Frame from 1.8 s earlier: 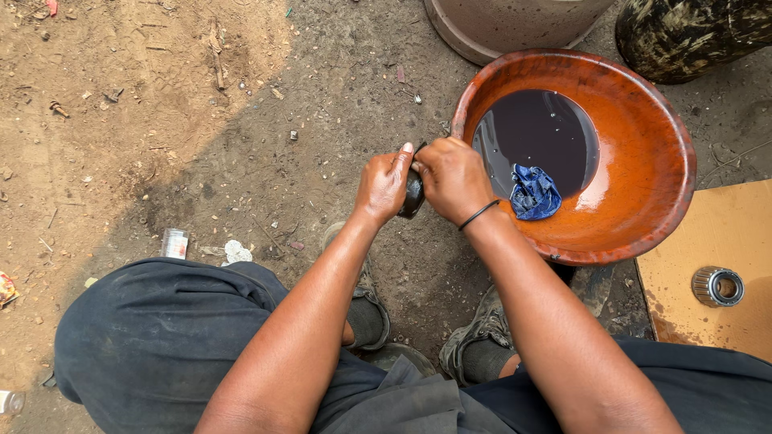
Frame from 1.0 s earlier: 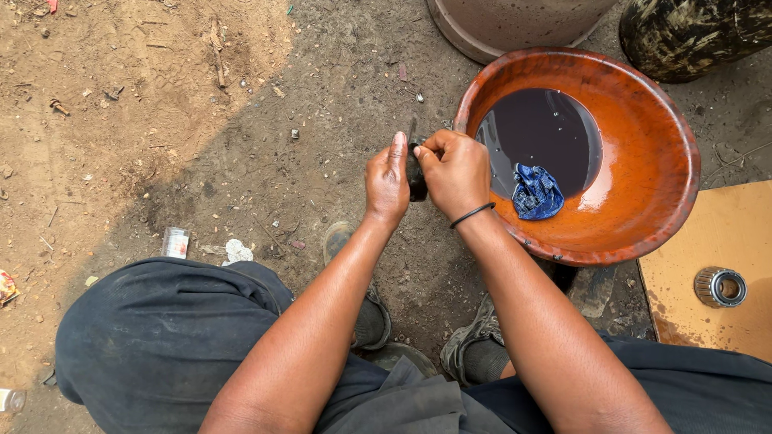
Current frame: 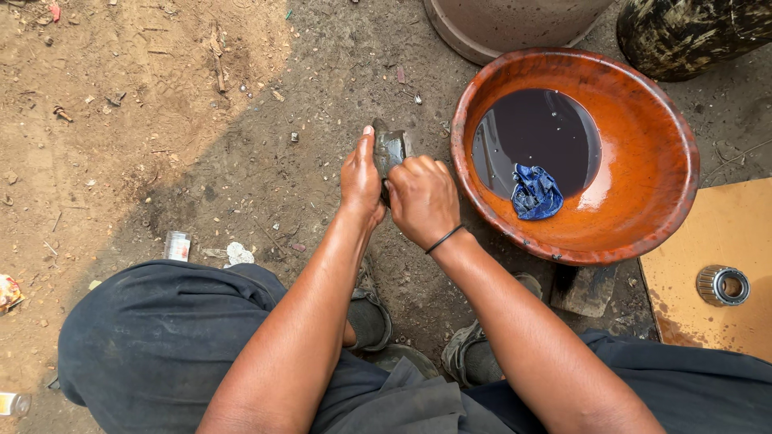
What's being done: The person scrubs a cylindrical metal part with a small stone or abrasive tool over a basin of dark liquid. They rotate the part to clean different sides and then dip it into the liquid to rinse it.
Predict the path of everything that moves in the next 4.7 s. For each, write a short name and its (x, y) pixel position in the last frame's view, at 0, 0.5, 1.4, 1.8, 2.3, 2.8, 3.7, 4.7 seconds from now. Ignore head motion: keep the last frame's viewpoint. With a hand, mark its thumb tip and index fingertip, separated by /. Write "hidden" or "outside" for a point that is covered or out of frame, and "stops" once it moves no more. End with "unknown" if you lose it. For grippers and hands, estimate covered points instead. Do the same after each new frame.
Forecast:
dark flanged cylindrical metal cap: (390, 156) (391, 149) (405, 149) (407, 151) (399, 154) (392, 147) (425, 186) (418, 194)
left hand: (365, 129)/(383, 142) (364, 125)/(384, 141) (382, 139)/(399, 149) (390, 140)/(406, 155) (372, 137)/(392, 146) (362, 133)/(384, 141) (404, 153)/(414, 178) (408, 155)/(410, 183)
right hand: (391, 184)/(395, 185) (391, 184)/(401, 191) (399, 172)/(409, 177) (403, 168)/(413, 173) (393, 174)/(407, 180) (388, 175)/(400, 181) (424, 141)/(432, 144) (424, 152)/(432, 154)

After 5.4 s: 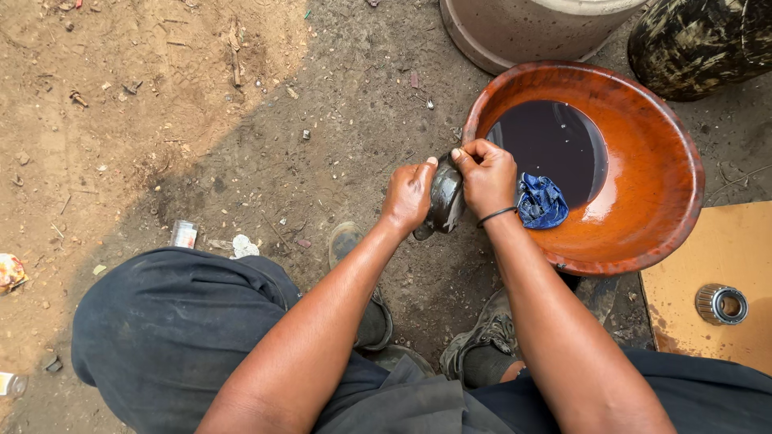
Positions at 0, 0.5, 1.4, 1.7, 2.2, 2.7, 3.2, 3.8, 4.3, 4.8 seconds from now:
dark flanged cylindrical metal cap: (443, 197) (442, 196) (417, 194) (429, 198) (427, 198) (428, 194) (424, 199) (426, 198) (415, 201) (417, 206)
left hand: (429, 159)/(424, 183) (429, 159)/(423, 188) (414, 150)/(426, 166) (422, 156)/(431, 175) (421, 157)/(426, 183) (421, 157)/(412, 184) (421, 158)/(419, 179) (416, 161)/(408, 189) stops
right hand: (448, 154)/(452, 162) (453, 147)/(456, 153) (426, 170)/(433, 166) (447, 155)/(454, 158) (437, 159)/(440, 162) (436, 168)/(444, 167) (428, 170)/(434, 168) (443, 165)/(447, 166) (436, 171)/(440, 171) (427, 173)/(434, 173)

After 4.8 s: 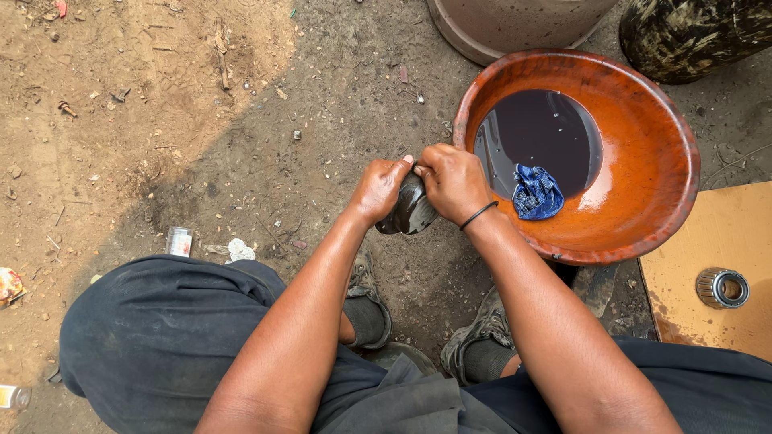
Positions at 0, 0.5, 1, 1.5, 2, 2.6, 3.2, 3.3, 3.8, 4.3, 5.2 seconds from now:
dark flanged cylindrical metal cap: (409, 203) (411, 199) (412, 200) (410, 199) (410, 196) (416, 192) (414, 193) (416, 195) (406, 188) (410, 189) (399, 187)
left hand: (408, 159)/(397, 186) (407, 159)/(396, 186) (405, 160)/(399, 190) (404, 159)/(399, 186) (403, 155)/(406, 182) (408, 151)/(401, 182) (409, 152)/(402, 182) (411, 151)/(401, 179) (406, 145)/(415, 170) (408, 147)/(417, 171) (389, 137)/(397, 160)
right hand: (417, 169)/(424, 169) (428, 164)/(434, 165) (427, 164)/(431, 163) (419, 165)/(427, 165) (422, 165)/(428, 165) (428, 161)/(439, 161) (422, 162)/(434, 161) (422, 161)/(432, 160) (413, 172)/(413, 164) (420, 157)/(422, 156) (402, 183)/(406, 178)

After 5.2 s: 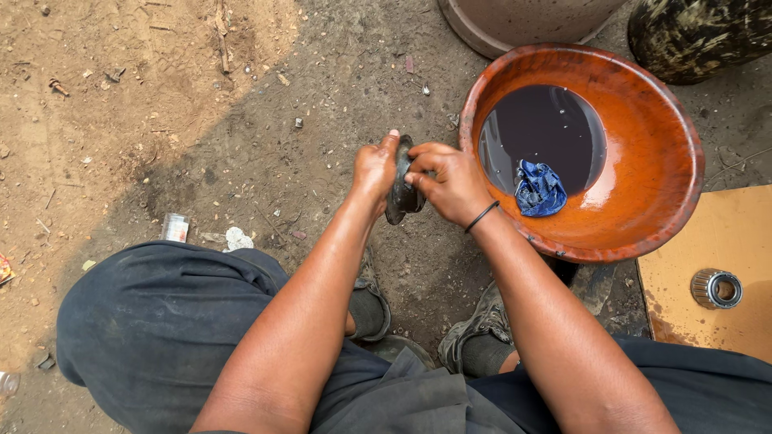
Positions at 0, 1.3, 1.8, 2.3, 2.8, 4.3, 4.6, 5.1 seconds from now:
dark flanged cylindrical metal cap: (404, 182) (406, 166) (398, 156) (396, 153) (398, 153) (417, 198) (417, 195) (410, 198)
small thin scraping tool: hidden (443, 156) (424, 164) (433, 164) (411, 158) hidden hidden hidden
left hand: (396, 131)/(403, 155) (373, 123)/(391, 140) (357, 117)/(376, 131) (351, 114)/(370, 130) (361, 115)/(380, 133) (410, 143)/(421, 170) stops
right hand: (409, 178)/(413, 173) (450, 153)/(456, 157) (425, 165)/(425, 172) (428, 164)/(432, 177) (410, 165)/(418, 172) (426, 158)/(431, 161) (419, 160)/(425, 161) (418, 165)/(427, 168)

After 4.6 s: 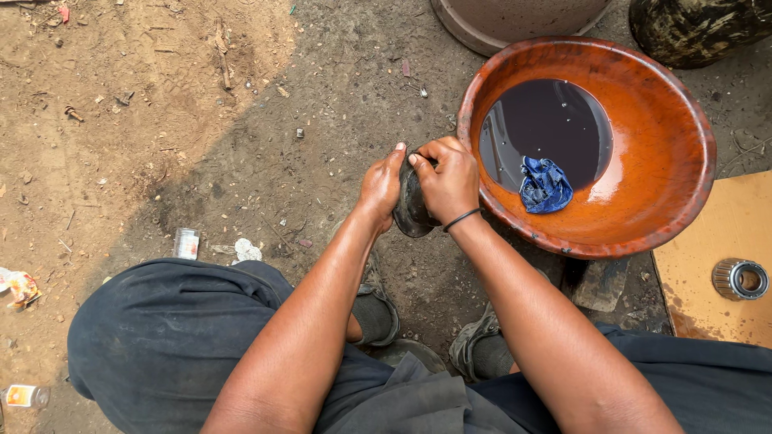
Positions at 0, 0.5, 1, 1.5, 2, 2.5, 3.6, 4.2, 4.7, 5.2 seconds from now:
dark flanged cylindrical metal cap: (413, 197) (405, 199) (417, 196) (419, 196) (422, 194) (417, 192) (421, 192) (423, 188) (427, 184) (433, 184)
left hand: (396, 145)/(410, 165) (399, 148)/(411, 170) (405, 152)/(414, 177) (409, 151)/(417, 178) (410, 148)/(415, 178) (407, 148)/(410, 179) (408, 151)/(416, 179) (427, 179)/(413, 185) (431, 184)/(419, 185) (434, 184)/(421, 190)
right hand: (410, 161)/(417, 162) (410, 166)/(419, 169) (424, 156)/(431, 164) (426, 157)/(431, 166) (426, 150)/(432, 160) (426, 153)/(434, 164) (433, 144)/(440, 158) (430, 163)/(437, 165) (437, 153)/(445, 156) (436, 158)/(443, 162)

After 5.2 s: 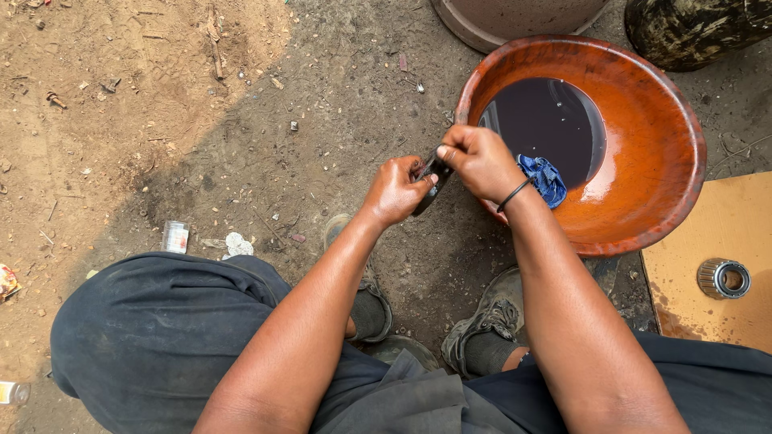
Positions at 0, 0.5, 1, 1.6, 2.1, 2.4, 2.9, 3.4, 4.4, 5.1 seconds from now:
dark flanged cylindrical metal cap: (432, 180) (434, 176) (418, 185) (412, 182) (414, 191) (415, 189) (417, 189) (428, 193) (436, 176) (414, 182)
left hand: (434, 180)/(420, 186) (433, 176)/(426, 181) (415, 143)/(421, 177) (398, 136)/(404, 175) (399, 137)/(403, 169) (404, 138)/(405, 171) (407, 143)/(409, 174) (415, 151)/(405, 187) (433, 154)/(432, 175) (403, 144)/(413, 163)
right hand: (436, 153)/(443, 157) (456, 136)/(465, 151) (432, 144)/(435, 153) (417, 153)/(429, 155) (418, 154)/(423, 153) (426, 146)/(429, 150) (423, 148)/(432, 154) (444, 151)/(451, 164) (453, 142)/(452, 145) (430, 149)/(432, 152)

